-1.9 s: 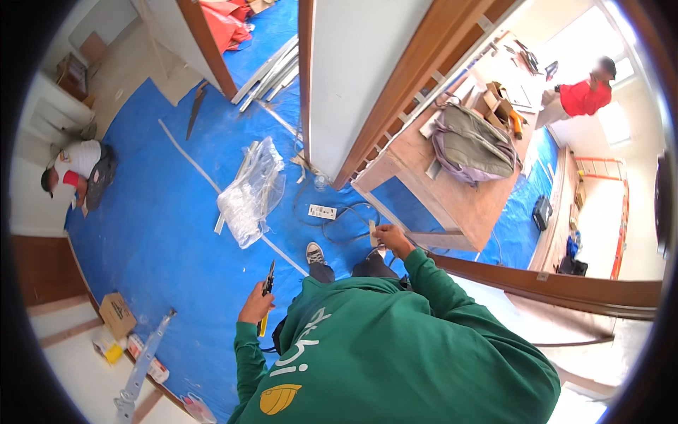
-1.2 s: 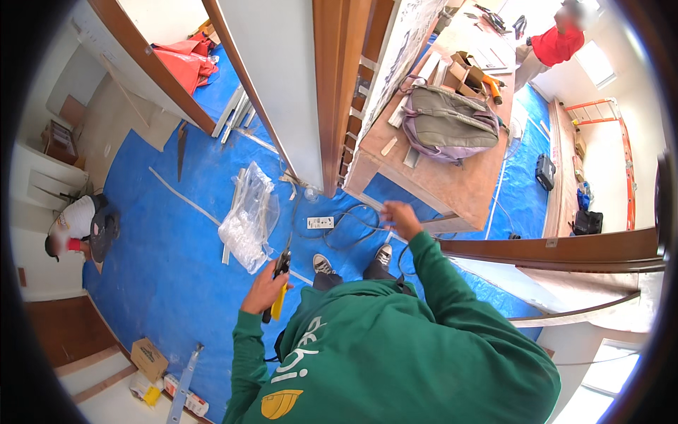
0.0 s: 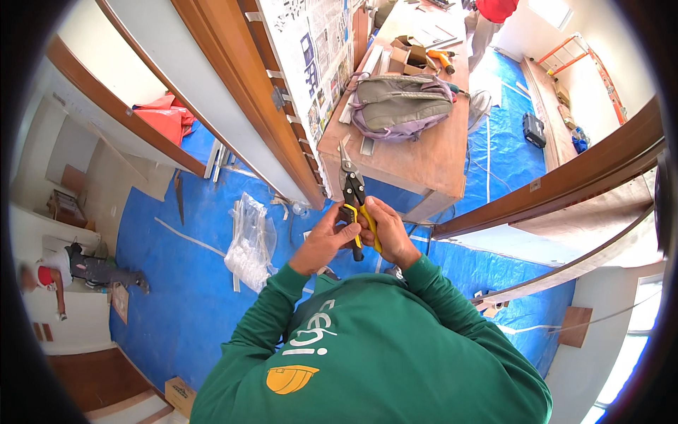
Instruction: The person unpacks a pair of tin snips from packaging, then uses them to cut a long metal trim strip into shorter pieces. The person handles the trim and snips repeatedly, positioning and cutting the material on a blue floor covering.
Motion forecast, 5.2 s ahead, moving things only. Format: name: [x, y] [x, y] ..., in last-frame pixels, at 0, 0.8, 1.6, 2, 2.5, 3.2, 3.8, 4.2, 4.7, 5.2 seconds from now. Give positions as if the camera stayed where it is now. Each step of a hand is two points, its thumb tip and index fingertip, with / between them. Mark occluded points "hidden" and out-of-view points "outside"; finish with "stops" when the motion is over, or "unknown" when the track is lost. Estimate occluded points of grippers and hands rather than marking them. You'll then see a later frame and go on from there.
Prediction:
yellow and black tin snips: [355, 199] [356, 207] [385, 185] [380, 191] [368, 186] [377, 181] [338, 197] [349, 202] [362, 174] [348, 161]
left hand: [356, 221]/[358, 204] [354, 171]/[356, 180] [379, 193]/[372, 188] [371, 200]/[366, 199] [357, 208]/[357, 193] [366, 215]/[374, 204] [346, 199]/[354, 179] [348, 190]/[357, 178] [350, 171]/[356, 154] [339, 162]/[336, 143]
right hand: [371, 198]/[357, 208] [359, 230]/[344, 232] [366, 212]/[365, 219] [371, 221]/[356, 210] [361, 228]/[344, 205] [375, 223]/[355, 199] [348, 229]/[339, 221] [334, 253]/[359, 215] [358, 214]/[350, 205] [353, 204]/[334, 197]

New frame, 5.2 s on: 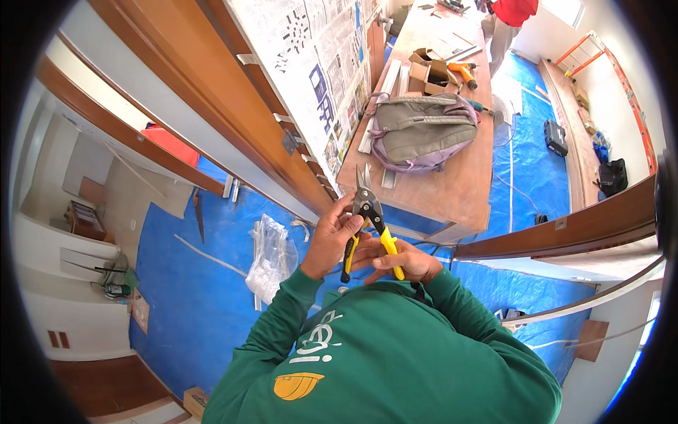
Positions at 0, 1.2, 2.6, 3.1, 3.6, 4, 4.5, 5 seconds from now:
yellow and black tin snips: [370, 216] [373, 215] [445, 198] stops
left hand: [361, 217]/[357, 191] [351, 252]/[367, 237] [364, 280]/[353, 271] [346, 294]/[334, 288] [325, 330]/[315, 326] [298, 363]/[292, 358] [201, 333]/[196, 316] [97, 261]/[98, 252]
right hand: [374, 263]/[355, 249] [393, 221]/[386, 240] [468, 181]/[473, 173] [473, 132]/[468, 116] [489, 139]/[502, 131] [469, 261]/[477, 257] [374, 264]/[380, 247] [278, 250]/[285, 246]

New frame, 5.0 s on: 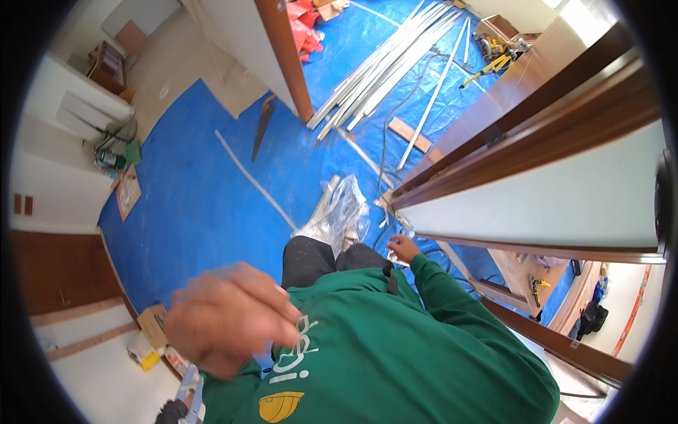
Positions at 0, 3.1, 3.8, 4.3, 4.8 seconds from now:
long galvanized metal trim strip: hidden [366, 101] [374, 88] [395, 50] [401, 35]
long galvanized metal trim strip: hidden [369, 104] [376, 90] [397, 51] [405, 37]
long galvanized metal trim strip: hidden [373, 106] [379, 92] [399, 52] [407, 38]
right hand: [385, 245]/[388, 240] [336, 125]/[344, 131] [342, 120]/[351, 126] [349, 89]/[359, 97] [372, 61]/[372, 65]

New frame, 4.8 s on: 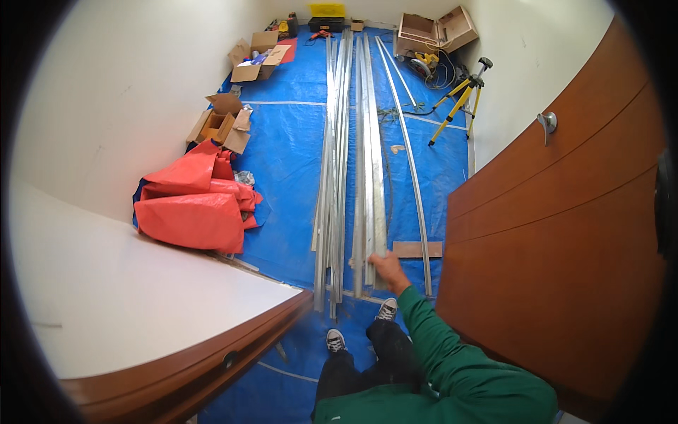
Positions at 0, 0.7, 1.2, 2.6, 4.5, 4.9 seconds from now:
long galvanized metal trim strip: [369, 164] [369, 152] [366, 157] [365, 222] [332, 394] [330, 419]
long galvanized metal trim strip: [375, 164] [386, 151] [381, 157] [376, 225] [340, 394] [336, 421]
long galvanized metal trim strip: [379, 164] [399, 149] [396, 157] [382, 205] hidden hidden
right hand: [370, 256]/[368, 253] [396, 231]/[394, 231] [396, 246]/[393, 249] [375, 285]/[382, 284] outside outside

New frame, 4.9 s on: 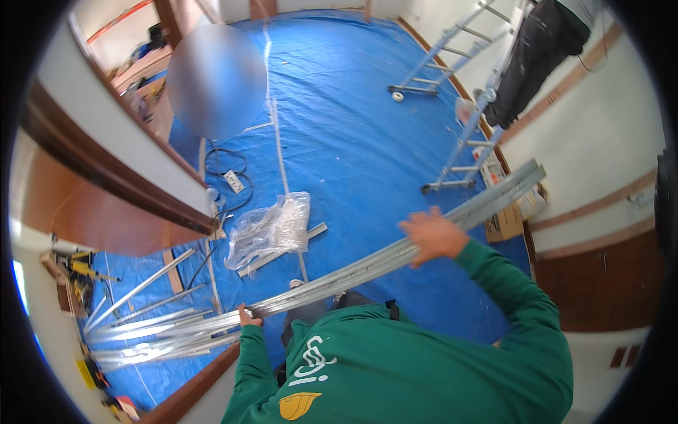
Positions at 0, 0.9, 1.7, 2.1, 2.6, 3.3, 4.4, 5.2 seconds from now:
long galvanized metal trim strip: [286, 303] [270, 322] [286, 293] [285, 280] [275, 273] [340, 184] [268, 162] [259, 166]
long galvanized metal trim strip: [286, 297] [271, 316] [288, 284] [290, 259] [291, 228] [345, 175] [275, 160] [264, 166]
left hand: [254, 309]/[240, 298] [256, 311]/[259, 314] [319, 276]/[326, 274] [318, 270]/[324, 262] [301, 264]/[306, 255] [355, 180]/[347, 168] [289, 159]/[289, 160] [280, 166]/[272, 175]
right hand: [415, 265]/[409, 231] [372, 300]/[367, 283] [393, 275]/[390, 261] [401, 260]/[396, 258] [426, 255]/[423, 248] [447, 244]/[447, 237] [438, 180]/[444, 178] [391, 99]/[392, 99]

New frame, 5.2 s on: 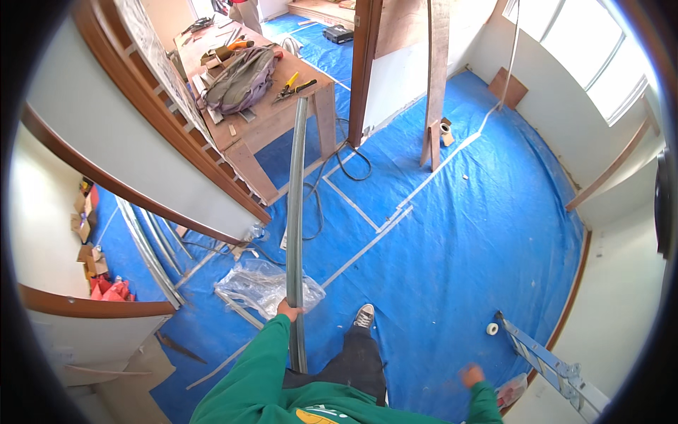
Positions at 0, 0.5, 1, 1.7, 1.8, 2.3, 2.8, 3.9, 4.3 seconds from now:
long galvanized metal trim strip: [291, 286] [258, 285] [269, 285] [266, 313] [252, 310] [218, 274] [236, 250] [277, 222] [257, 265]
long galvanized metal trim strip: [299, 286] [265, 284] [281, 283] [328, 297] [330, 297] [349, 259] [369, 267] [376, 263] [377, 276]
left hand: [306, 308]/[296, 300] [272, 306]/[262, 299] [283, 323]/[265, 304] [275, 321]/[256, 304] [259, 316]/[244, 297] [225, 292]/[210, 271] [248, 258]/[241, 244] [386, 260]/[382, 269] [383, 276]/[382, 276]
right hand: [459, 370]/[462, 366] [429, 368]/[430, 368] [330, 159]/[330, 163] [341, 115]/[331, 135] [351, 112]/[341, 132] [369, 92]/[363, 113] [388, 87]/[384, 108] [389, 97]/[410, 97] [356, 156]/[331, 143]

